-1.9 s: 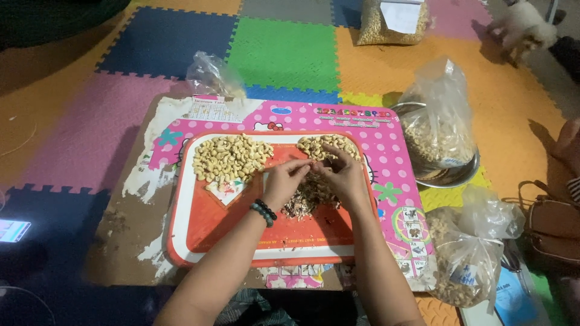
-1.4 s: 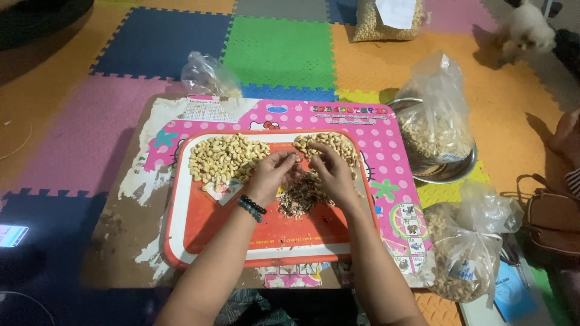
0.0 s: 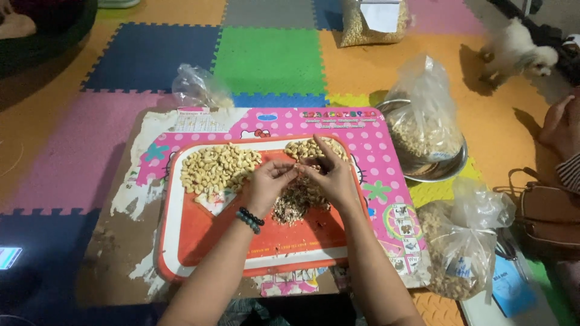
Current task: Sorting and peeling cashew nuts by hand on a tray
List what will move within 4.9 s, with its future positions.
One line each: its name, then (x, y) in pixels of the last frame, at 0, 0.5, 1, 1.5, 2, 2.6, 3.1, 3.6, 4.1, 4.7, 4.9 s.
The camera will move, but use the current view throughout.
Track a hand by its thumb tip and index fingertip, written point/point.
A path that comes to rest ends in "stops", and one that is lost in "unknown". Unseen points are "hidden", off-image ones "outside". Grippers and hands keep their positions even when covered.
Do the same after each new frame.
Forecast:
cashew nut: (296, 167) (297, 166) (290, 159) (288, 159) (288, 158) (288, 157) (289, 161) (288, 158) (287, 158) (286, 163) (288, 166)
left hand: (296, 170)/(291, 165) (295, 168)/(293, 164) (286, 161)/(287, 156) (289, 162)/(287, 155) (292, 162)/(291, 159) (290, 162)/(290, 159) (295, 165)/(295, 163) (286, 162)/(286, 156) (286, 160)/(287, 158) (283, 163)/(285, 162) (283, 164)/(286, 166)
right hand: (298, 169)/(314, 134) (302, 166)/(311, 135) (306, 162)/(302, 147) (291, 169)/(290, 153) (290, 171)/(289, 160) (291, 170)/(288, 156) (294, 169)/(290, 164) (294, 168)/(290, 153) (294, 169)/(291, 157) (293, 170)/(289, 159) (295, 168)/(289, 161)

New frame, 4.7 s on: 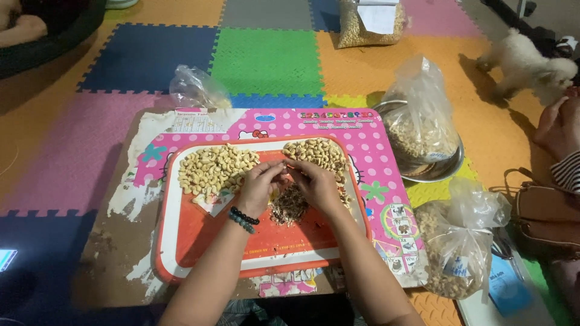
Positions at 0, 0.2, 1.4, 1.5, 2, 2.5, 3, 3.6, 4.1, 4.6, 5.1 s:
left hand: (282, 164)/(284, 164) (282, 166)/(285, 167) (290, 167)/(285, 158) (290, 167)/(284, 158) (287, 166)/(282, 156) (285, 170)/(285, 162) (284, 183)/(295, 173) (287, 184)/(291, 167) (285, 171)/(282, 158) stops
right hand: (292, 171)/(288, 160) (294, 169)/(288, 162) (300, 167)/(296, 156) (297, 168)/(293, 158) (313, 161)/(315, 146) (310, 174)/(310, 155) (305, 171)/(304, 147) (299, 172)/(297, 154) (293, 174)/(289, 160) (295, 173)/(289, 159) (299, 176)/(291, 162)

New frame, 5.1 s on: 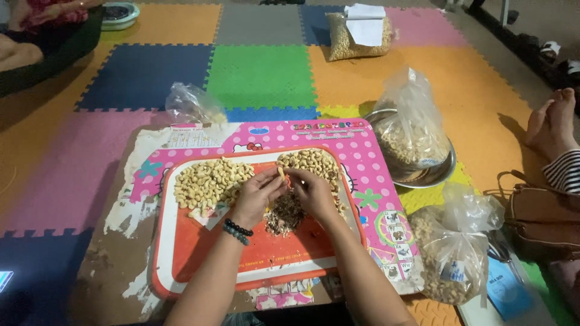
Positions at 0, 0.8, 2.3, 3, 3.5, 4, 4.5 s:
left hand: (282, 178)/(280, 168) (281, 178)/(275, 166) (282, 182)/(276, 173) (281, 179)/(280, 176) (286, 179)/(281, 177) (260, 169)/(259, 161) (291, 192)/(290, 184)
right hand: (294, 184)/(286, 171) (297, 178)/(292, 163) (288, 187)/(280, 170) (291, 184)/(285, 173) (290, 186)/(282, 172) (319, 170)/(324, 150) (319, 170)/(326, 147)

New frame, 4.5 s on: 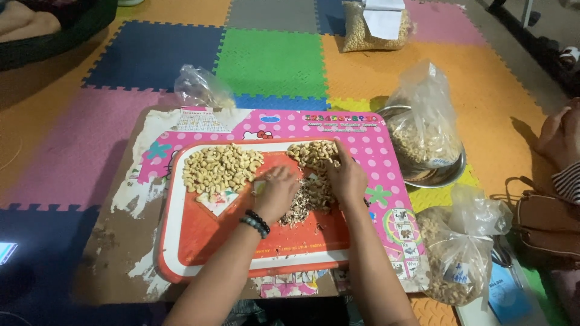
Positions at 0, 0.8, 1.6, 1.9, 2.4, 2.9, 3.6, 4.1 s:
left hand: (299, 184)/(298, 177) (297, 174)/(295, 157) (292, 170)/(292, 162) (286, 162)/(287, 158) (292, 166)/(290, 156) (292, 167)/(292, 163) stops
right hand: (328, 164)/(337, 141) (303, 174)/(307, 145) (298, 174)/(308, 145) (300, 172)/(293, 156) (299, 172)/(295, 156) (298, 175)/(294, 164) (304, 168)/(302, 159) (298, 172)/(295, 159)

